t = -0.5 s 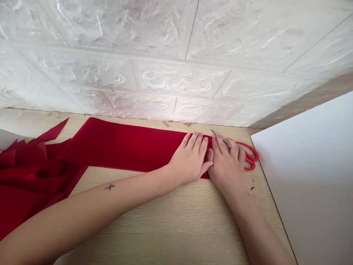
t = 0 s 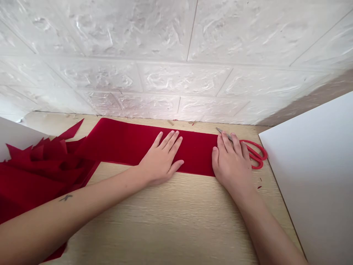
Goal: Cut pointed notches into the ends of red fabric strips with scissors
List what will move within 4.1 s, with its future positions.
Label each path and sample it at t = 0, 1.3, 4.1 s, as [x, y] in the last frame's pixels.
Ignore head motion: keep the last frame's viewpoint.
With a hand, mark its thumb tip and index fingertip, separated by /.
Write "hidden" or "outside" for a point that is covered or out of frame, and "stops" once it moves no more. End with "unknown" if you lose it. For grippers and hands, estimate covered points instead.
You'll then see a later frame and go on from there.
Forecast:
left hand: [184, 161]/[182, 139] [79, 155]/[95, 161] [117, 155]/[120, 150]

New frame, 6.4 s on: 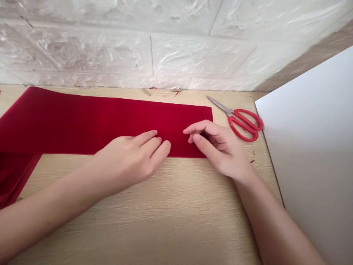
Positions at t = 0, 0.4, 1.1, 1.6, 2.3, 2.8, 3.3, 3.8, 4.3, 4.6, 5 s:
long red fabric strip: [110, 125] [112, 123] [114, 123] [121, 124] [123, 122] [129, 122] [129, 123] [130, 123] [129, 111] [130, 118] [131, 120]
left hand: [155, 149]/[162, 147] [156, 147]/[160, 150] [157, 150]/[165, 147] [158, 151]/[162, 154] [161, 153]/[168, 151] [158, 160]/[167, 156] [152, 159]/[170, 151] [158, 157]/[169, 149] unknown
right hand: [192, 135]/[184, 134] [186, 149]/[179, 148] [189, 151]/[188, 157] [199, 150]/[191, 157] [201, 151]/[189, 158] [203, 150]/[189, 159] [205, 148]/[190, 158] [202, 153]/[190, 158] [199, 150]/[192, 157] stops

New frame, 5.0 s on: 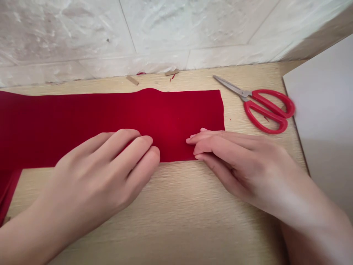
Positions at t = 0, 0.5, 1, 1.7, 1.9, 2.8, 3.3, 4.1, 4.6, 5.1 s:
long red fabric strip: [105, 124] [106, 127] [105, 130] [103, 131] [103, 131] [111, 132] [111, 131] [109, 130] [116, 133] [123, 132]
left hand: [140, 161]/[150, 157] [134, 173]/[145, 169] [136, 174]/[148, 178] [133, 177]/[151, 164] [134, 176]/[149, 164] [133, 180]/[155, 163] [129, 179]/[160, 159] [146, 165]/[160, 150] [192, 151]/[197, 140] [191, 147]/[194, 147]
right hand: [201, 153]/[198, 162] [202, 158]/[194, 160] [208, 157]/[188, 158] [205, 159]/[192, 165] [205, 162]/[193, 166] [227, 155]/[211, 151] [233, 153]/[214, 148] [226, 154]/[218, 154] [226, 155]/[217, 152] [222, 152]/[217, 153]

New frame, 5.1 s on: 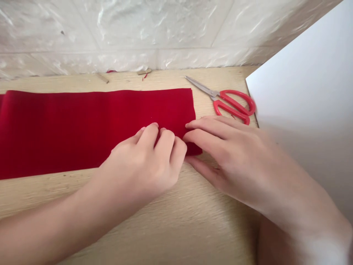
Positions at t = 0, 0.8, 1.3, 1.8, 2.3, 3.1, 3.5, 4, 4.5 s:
left hand: [161, 144]/[165, 144] [155, 143]/[164, 144] [158, 145]/[162, 144] [154, 143]/[163, 144] [166, 149]/[164, 149] [177, 151]/[176, 152] [175, 149]/[173, 150] [162, 147]/[166, 157] [164, 150]/[167, 161]
right hand: [190, 148]/[188, 149] [206, 146]/[185, 140] [204, 146]/[183, 142] [206, 146]/[186, 140] [202, 149]/[191, 157] unknown

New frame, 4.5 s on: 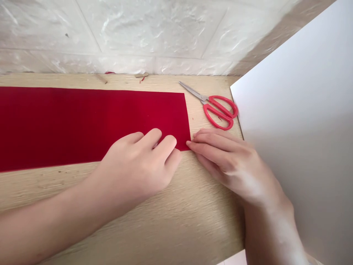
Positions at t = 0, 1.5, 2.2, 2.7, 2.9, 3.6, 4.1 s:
long red fabric strip: [78, 126] [75, 125] [48, 124] [42, 125] [48, 125] [41, 122] [42, 123]
left hand: [160, 145]/[162, 156] [173, 160]/[171, 154] [191, 185]/[181, 142] [189, 186]/[173, 156] [189, 185]/[173, 155] [156, 116]/[154, 89] [153, 130]/[150, 96]
right hand: [195, 151]/[186, 153] [201, 144]/[189, 148] [149, 115]/[155, 89] [201, 53]/[167, 52] [209, 62]/[174, 61] [209, 66]/[174, 59] [251, 47]/[196, 60]

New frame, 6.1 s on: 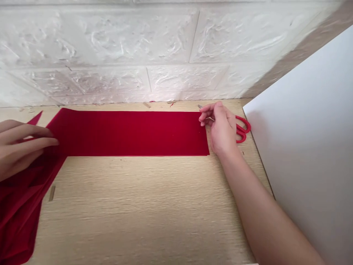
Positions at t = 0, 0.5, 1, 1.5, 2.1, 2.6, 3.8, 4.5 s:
long red fabric strip: hidden hidden [130, 138] [140, 133] [138, 130] [134, 129] [136, 129] [133, 125]
right hand: [221, 93]/[202, 112] [202, 103]/[194, 117] [243, 91]/[217, 111] [248, 88]/[216, 109] [241, 92]/[213, 111] [242, 90]/[210, 104] [239, 87]/[211, 104] [223, 103]/[211, 114]

